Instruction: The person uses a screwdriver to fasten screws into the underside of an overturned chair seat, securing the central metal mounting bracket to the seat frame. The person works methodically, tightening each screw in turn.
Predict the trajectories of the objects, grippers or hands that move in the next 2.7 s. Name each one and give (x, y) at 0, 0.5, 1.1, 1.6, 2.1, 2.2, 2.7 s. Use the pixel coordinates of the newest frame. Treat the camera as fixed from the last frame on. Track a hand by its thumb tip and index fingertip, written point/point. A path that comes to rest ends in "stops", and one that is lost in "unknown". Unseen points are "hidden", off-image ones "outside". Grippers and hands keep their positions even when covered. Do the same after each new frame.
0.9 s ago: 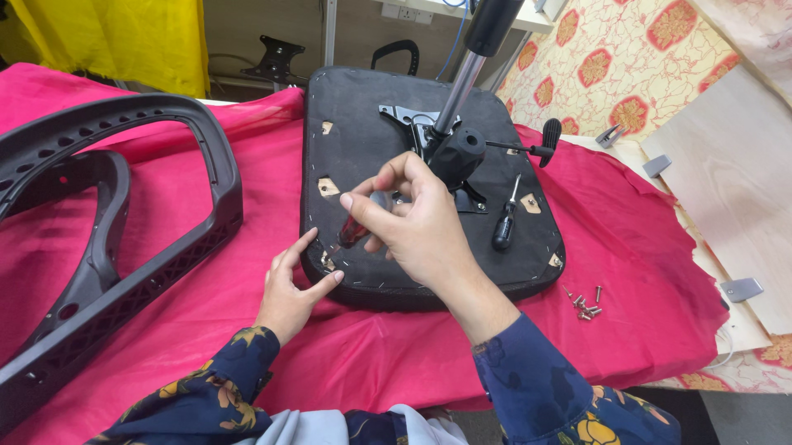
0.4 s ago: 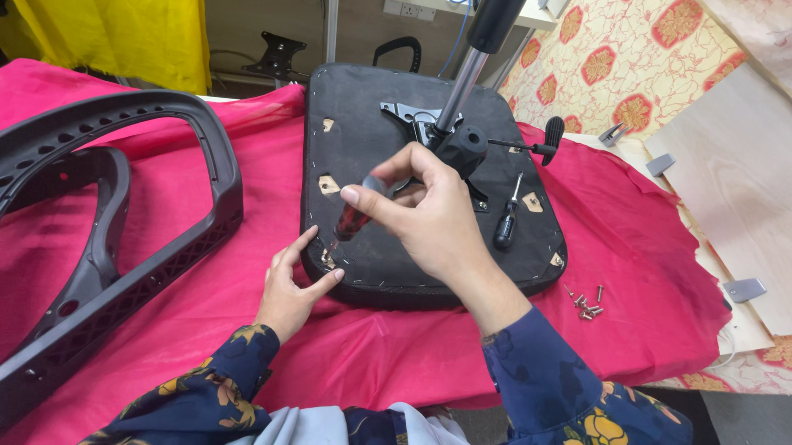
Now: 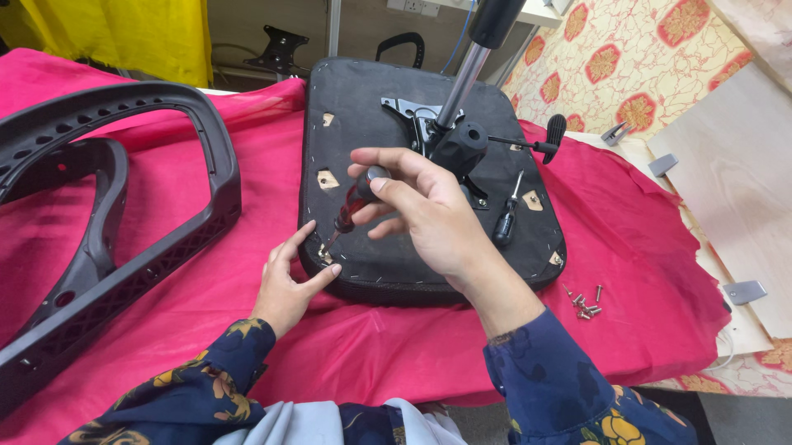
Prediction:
red and black handled screwdriver: (350, 213) (355, 213) (354, 215) (361, 229) (353, 211) (361, 228) (358, 203)
right hand: (371, 177)/(359, 163) (365, 172)/(357, 166) (359, 183)/(358, 172) (358, 188)/(372, 189) (360, 184)/(375, 167) (358, 198)/(388, 194) (374, 172)/(371, 151)

